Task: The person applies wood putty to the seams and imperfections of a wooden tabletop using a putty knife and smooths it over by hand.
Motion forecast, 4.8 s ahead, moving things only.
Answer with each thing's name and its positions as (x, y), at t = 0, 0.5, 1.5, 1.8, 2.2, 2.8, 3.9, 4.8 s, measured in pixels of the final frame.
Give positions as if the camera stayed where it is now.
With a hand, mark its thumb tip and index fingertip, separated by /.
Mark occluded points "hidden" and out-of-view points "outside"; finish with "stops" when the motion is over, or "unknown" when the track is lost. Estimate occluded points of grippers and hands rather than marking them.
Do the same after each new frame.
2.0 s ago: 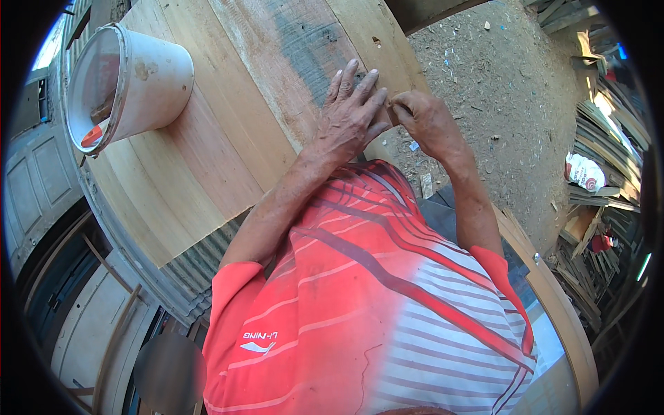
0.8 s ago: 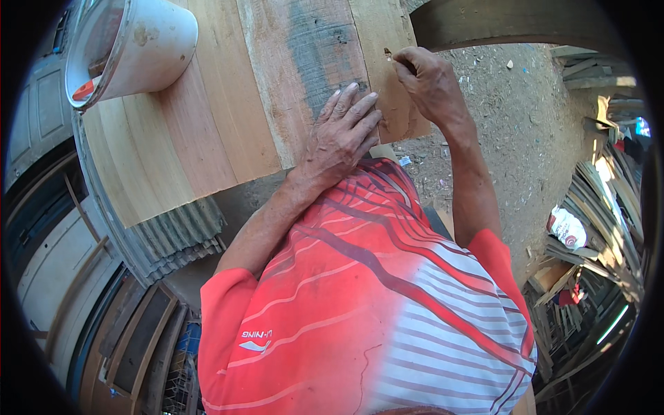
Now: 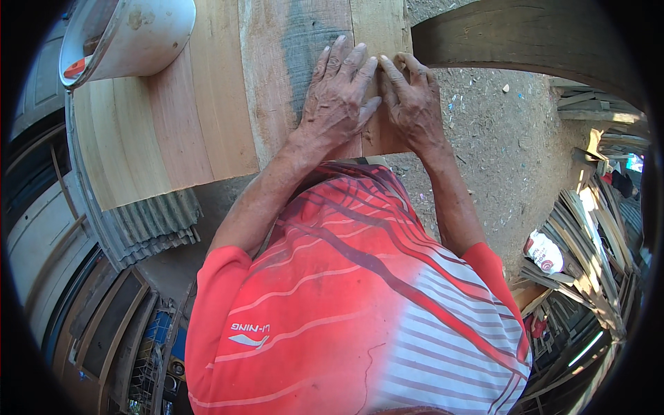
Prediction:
left hand: (374, 98)/(373, 59) (376, 101)/(377, 61) (370, 101)/(368, 61) (355, 122)/(352, 80) (327, 180)/(331, 134) (313, 159)/(323, 125) (312, 156)/(322, 124) (318, 149)/(324, 117)
right hand: (386, 86)/(387, 58) (386, 96)/(385, 66) (380, 93)/(383, 62) (380, 92)/(389, 58) (376, 98)/(382, 63) (374, 98)/(380, 62) (374, 144)/(375, 108) (362, 155)/(366, 122)

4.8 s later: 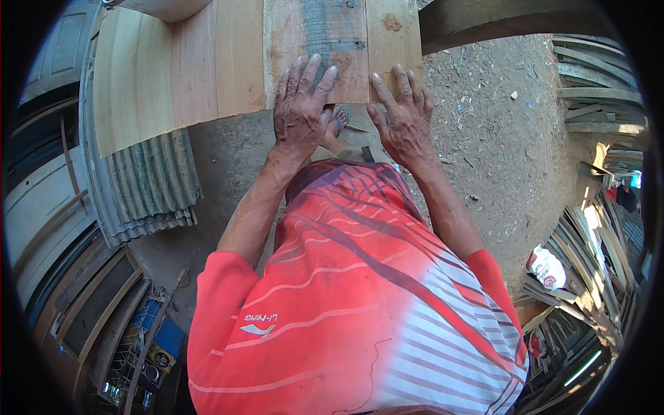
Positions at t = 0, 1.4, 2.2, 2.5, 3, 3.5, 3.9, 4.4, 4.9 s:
putty knife with wooden handle: hidden hidden outside outside outside (410, 37) (435, 117) (415, 138) (406, 130)
left hand: (326, 105)/(334, 69) (323, 102)/(333, 67) (334, 115)/(335, 76) (301, 95)/(288, 64) (288, 97)/(280, 68) (290, 101)/(283, 70) (353, 118)/(353, 68) (354, 109)/(356, 61) (361, 112)/(361, 66)
right hand: (370, 113)/(375, 79) (364, 105)/(377, 72) (400, 62)/(404, 59) (371, 0)/outside outside outside (420, 148)/(428, 125) (409, 160)/(415, 140) (398, 156)/(404, 134)

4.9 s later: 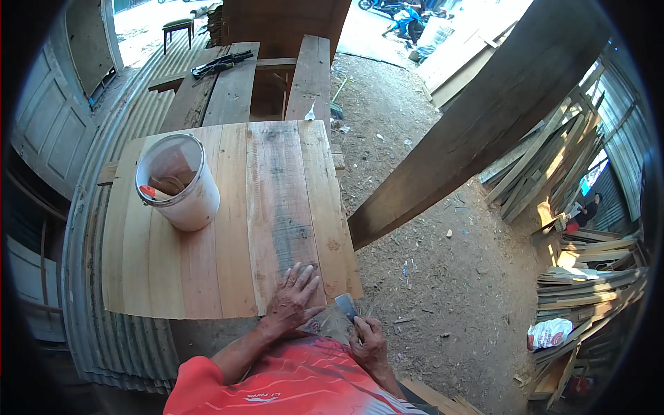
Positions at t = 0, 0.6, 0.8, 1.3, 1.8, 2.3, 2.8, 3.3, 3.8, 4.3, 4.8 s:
putty knife with wooden handle: (354, 317) (359, 317) (368, 318) (370, 316) (356, 319) (346, 312) (340, 302) (349, 284) (332, 276) (337, 273) (352, 274)
left hand: (322, 311)/(316, 279) (319, 313)/(312, 282) (320, 310)/(315, 280) (311, 304)/(312, 274) (312, 305)/(313, 275) (315, 306)/(317, 277) (317, 309)/(322, 279) (299, 280)/(285, 247) (302, 278)/(299, 254) (306, 281)/(309, 257) (308, 285)/(311, 263)
right hand: (355, 334)/(355, 319) (360, 334)/(362, 319) (367, 332)/(371, 318) (360, 335)/(365, 318) (347, 333)/(350, 319) (341, 328)/(340, 312) (337, 321)/(337, 304) (349, 302)/(349, 285) (338, 295)/(335, 279) (344, 292)/(341, 279) (356, 292)/(357, 277)

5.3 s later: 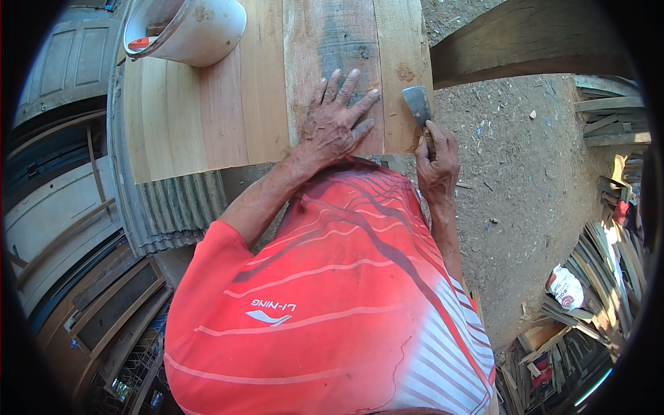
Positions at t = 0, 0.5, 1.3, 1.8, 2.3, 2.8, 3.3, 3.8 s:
putty knife with wooden handle: (423, 118) (423, 117) (416, 95) (389, 62) (370, 50) (387, 26) stops
left hand: (369, 124)/(376, 93) (372, 122)/(369, 80) (399, 109)/(404, 68) (349, 74)/(332, 38) (354, 74)/(339, 38) (356, 77)/(347, 44) (355, 80)/(345, 46) (348, 73)/(340, 41)
right hand: (424, 142)/(429, 122) (426, 140)/(431, 121) (422, 117)/(423, 100) (400, 87)/(399, 67) (385, 75)/(382, 56) (392, 48)/(395, 32) (376, 52)/(381, 39) (357, 61)/(353, 39)

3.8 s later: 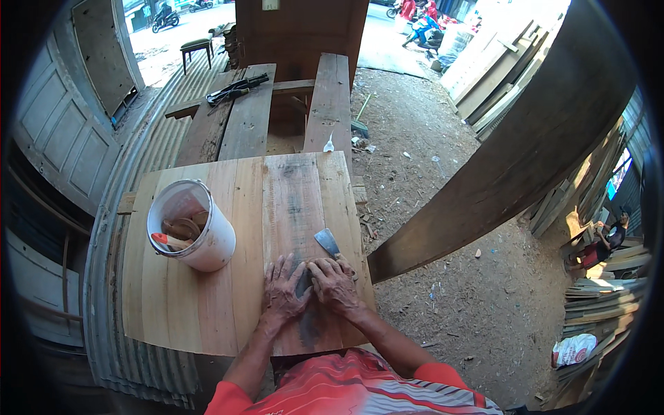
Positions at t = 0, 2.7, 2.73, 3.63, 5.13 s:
left hand: (309, 289)/(302, 264) (301, 287)/(294, 267) (301, 286)/(294, 267) (300, 280)/(294, 263) (296, 281)/(291, 265)
right hand: (315, 280)/(312, 263) (308, 290)/(307, 267) (308, 290)/(307, 266) (334, 272)/(330, 251) (305, 282)/(304, 259)

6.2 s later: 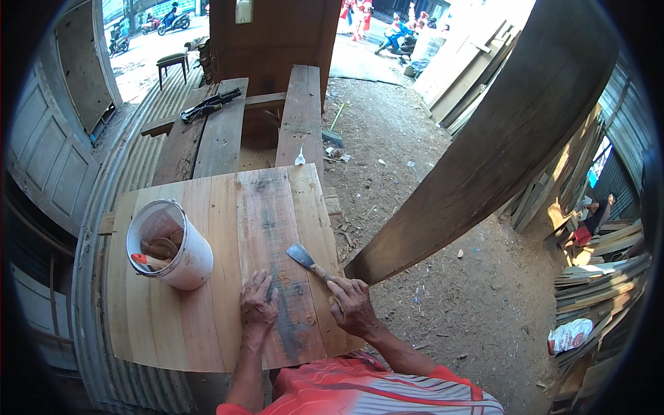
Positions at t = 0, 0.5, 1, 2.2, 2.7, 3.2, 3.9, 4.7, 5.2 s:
right hand: (331, 304)/(332, 283) (352, 328)/(344, 304) (316, 335)/(306, 314) (315, 336)/(310, 314) (314, 341)/(310, 319) (315, 342)/(313, 317) stops

